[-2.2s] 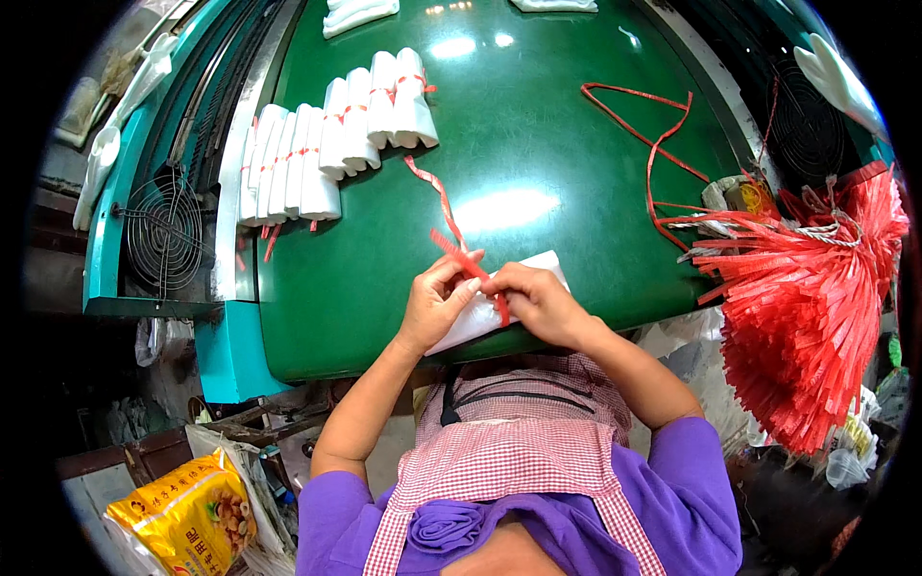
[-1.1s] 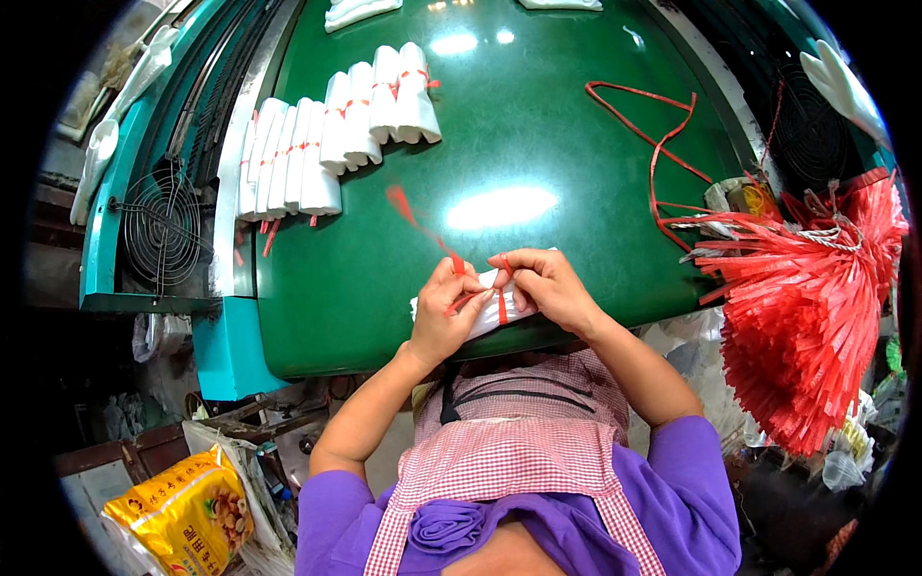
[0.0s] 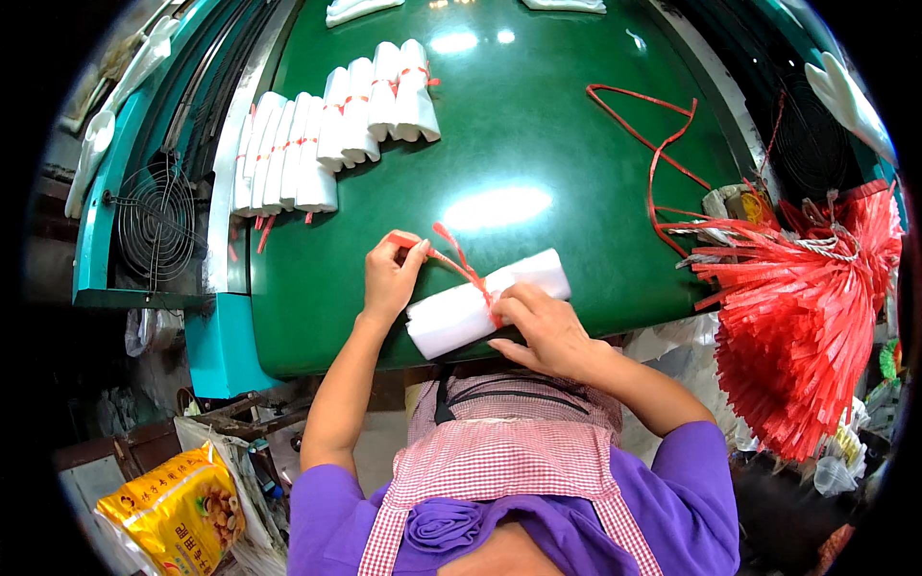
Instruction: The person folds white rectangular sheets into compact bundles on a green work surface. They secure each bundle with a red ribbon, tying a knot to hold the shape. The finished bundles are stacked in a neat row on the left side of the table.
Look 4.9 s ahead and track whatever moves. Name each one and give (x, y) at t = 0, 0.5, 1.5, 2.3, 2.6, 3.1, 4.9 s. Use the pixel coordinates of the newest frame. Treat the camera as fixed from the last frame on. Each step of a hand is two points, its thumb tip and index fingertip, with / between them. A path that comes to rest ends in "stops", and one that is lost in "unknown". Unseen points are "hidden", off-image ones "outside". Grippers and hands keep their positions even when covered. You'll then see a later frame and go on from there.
folded white plastic bundle: (487, 304) (473, 254) (478, 236) stops
red plastic ribbon: (475, 281) (444, 248) (446, 226) stops
left hand: (423, 246)/(422, 251) (447, 290)/(439, 263) (455, 305)/(447, 256) stops
right hand: (500, 340)/(497, 310) (489, 275)/(470, 232) (494, 259)/(478, 216) unknown

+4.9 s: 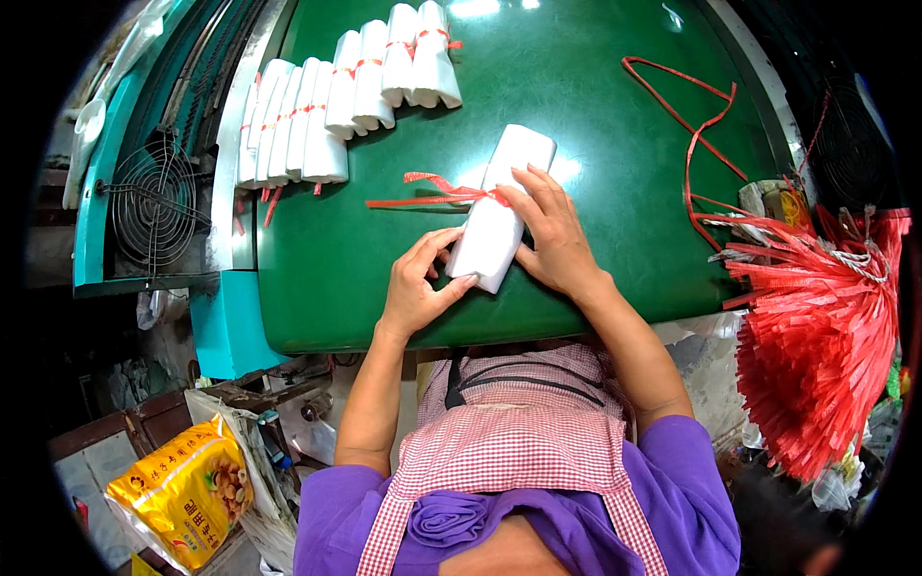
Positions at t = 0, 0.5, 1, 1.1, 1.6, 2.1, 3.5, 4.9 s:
folded white plastic bundle: (500, 209) (500, 209) (500, 209) (500, 209) (500, 208) (501, 208) (500, 209) (479, 61)
red plastic ribbon: (465, 194) (465, 195) (465, 195) (465, 194) (466, 194) (465, 194) (466, 195) (468, 51)

